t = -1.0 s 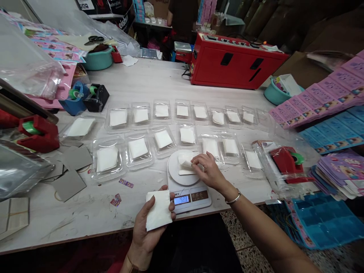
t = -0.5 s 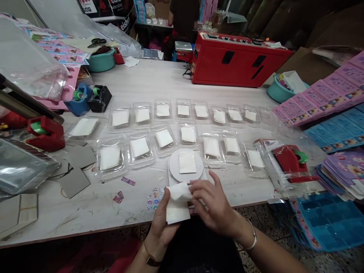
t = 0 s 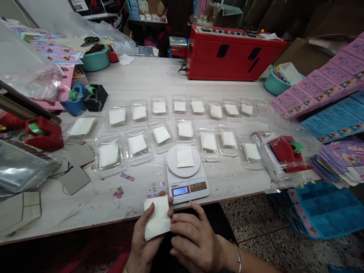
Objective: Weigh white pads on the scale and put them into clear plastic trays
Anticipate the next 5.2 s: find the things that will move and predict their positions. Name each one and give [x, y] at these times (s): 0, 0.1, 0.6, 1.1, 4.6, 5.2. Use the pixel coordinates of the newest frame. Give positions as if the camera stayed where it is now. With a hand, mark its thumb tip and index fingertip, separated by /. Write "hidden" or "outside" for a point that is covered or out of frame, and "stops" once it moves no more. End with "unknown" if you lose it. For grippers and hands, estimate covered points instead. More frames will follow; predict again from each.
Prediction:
thick stack of white pads: [158, 217] [151, 218] [161, 202] [182, 179] hidden hidden
small batch of white pads: [185, 157] [185, 157] [185, 157] [183, 155] [261, 111] [260, 112]
left hand: [156, 204]/[162, 192] [150, 206]/[157, 192] [164, 195]/[170, 179] [185, 172]/[185, 160] unknown
right hand: [176, 244]/[175, 240] [186, 242]/[183, 241] [195, 161]/[193, 153] [179, 153]/[185, 151] [258, 107]/[259, 104] [260, 107]/[261, 105]

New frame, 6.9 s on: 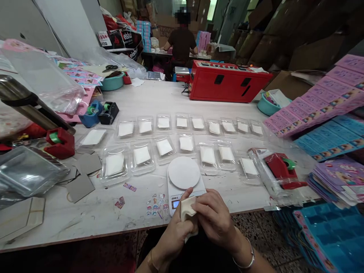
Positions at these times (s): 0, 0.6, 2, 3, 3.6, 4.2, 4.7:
thick stack of white pads: [189, 213] [187, 209] [179, 194] [121, 223] [157, 207] [181, 190] [181, 190]
left hand: [194, 230]/[191, 189] [192, 213]/[190, 185] [181, 190]/[183, 174] [116, 220]/[122, 198] [157, 202]/[166, 184] [183, 186]/[185, 173] [183, 185]/[185, 172]
right hand: [201, 211]/[192, 209] [196, 202]/[187, 200] [185, 163]/[185, 165] [234, 200]/[234, 204] [199, 169]/[197, 166] [187, 162]/[187, 163] [189, 162]/[188, 166]

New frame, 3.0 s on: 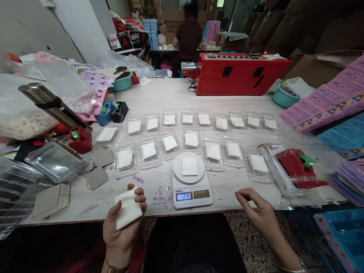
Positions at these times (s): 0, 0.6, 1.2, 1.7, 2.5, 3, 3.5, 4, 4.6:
thick stack of white pads: [129, 209] [159, 197] [184, 184] [184, 184] [182, 185] [169, 186] [199, 213] [207, 231] [184, 189]
thin white sheet: hidden hidden hidden hidden [189, 166] [198, 183] [199, 214] hidden hidden
left hand: [124, 205]/[129, 187] [159, 192]/[169, 177] [185, 179]/[188, 168] [185, 178]/[189, 167] [182, 180]/[188, 166] [167, 176]/[175, 168] [203, 209]/[208, 201] [213, 232]/[221, 215] [187, 183]/[187, 169]
right hand: [238, 196]/[237, 199] [202, 164]/[200, 161] [191, 157]/[191, 159] [193, 157]/[192, 161] [193, 157]/[193, 161] [203, 169]/[207, 175] [203, 200]/[202, 204] [222, 177]/[223, 182] [193, 159]/[193, 159]

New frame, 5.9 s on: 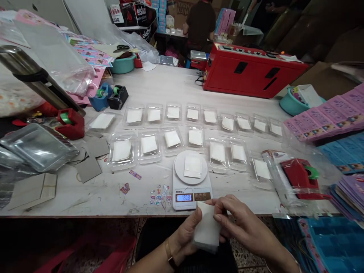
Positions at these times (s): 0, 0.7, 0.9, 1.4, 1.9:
thick stack of white pads: [208, 226] [195, 211] [193, 191] [193, 189] [193, 188]
left hand: [198, 208]/[218, 206] [200, 208]/[202, 184] [197, 187]/[193, 168] [198, 186]/[195, 168] [199, 184]/[201, 173]
right hand: [217, 214]/[221, 222] [205, 167]/[202, 162] [194, 158]/[195, 156] [194, 159]/[195, 157] [191, 161]/[193, 162]

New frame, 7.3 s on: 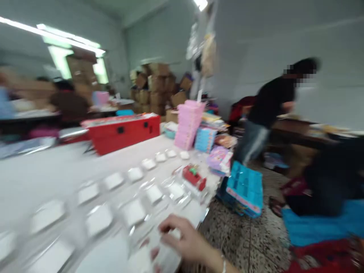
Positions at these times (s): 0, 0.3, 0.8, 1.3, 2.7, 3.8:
thick stack of white pads: hidden outside outside outside outside [108, 263]
right hand: [162, 241]/[158, 235] outside outside outside outside [105, 252]/[105, 255]

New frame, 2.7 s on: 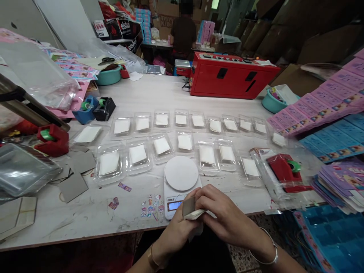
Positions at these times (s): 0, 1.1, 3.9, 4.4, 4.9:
thick stack of white pads: [194, 215] [183, 173] stops
grey cardboard square: [188, 206] [174, 193] hidden hidden hidden
rubber-banded bundle with cardboard cover: [17, 216] [17, 216] [5, 219] [20, 215] [74, 219]
left hand: [203, 219]/[204, 200] [177, 190]/[179, 175] outside [24, 210]/outside [82, 218]/[52, 209]
right hand: [203, 212]/[199, 218] [183, 165]/[182, 166] unknown

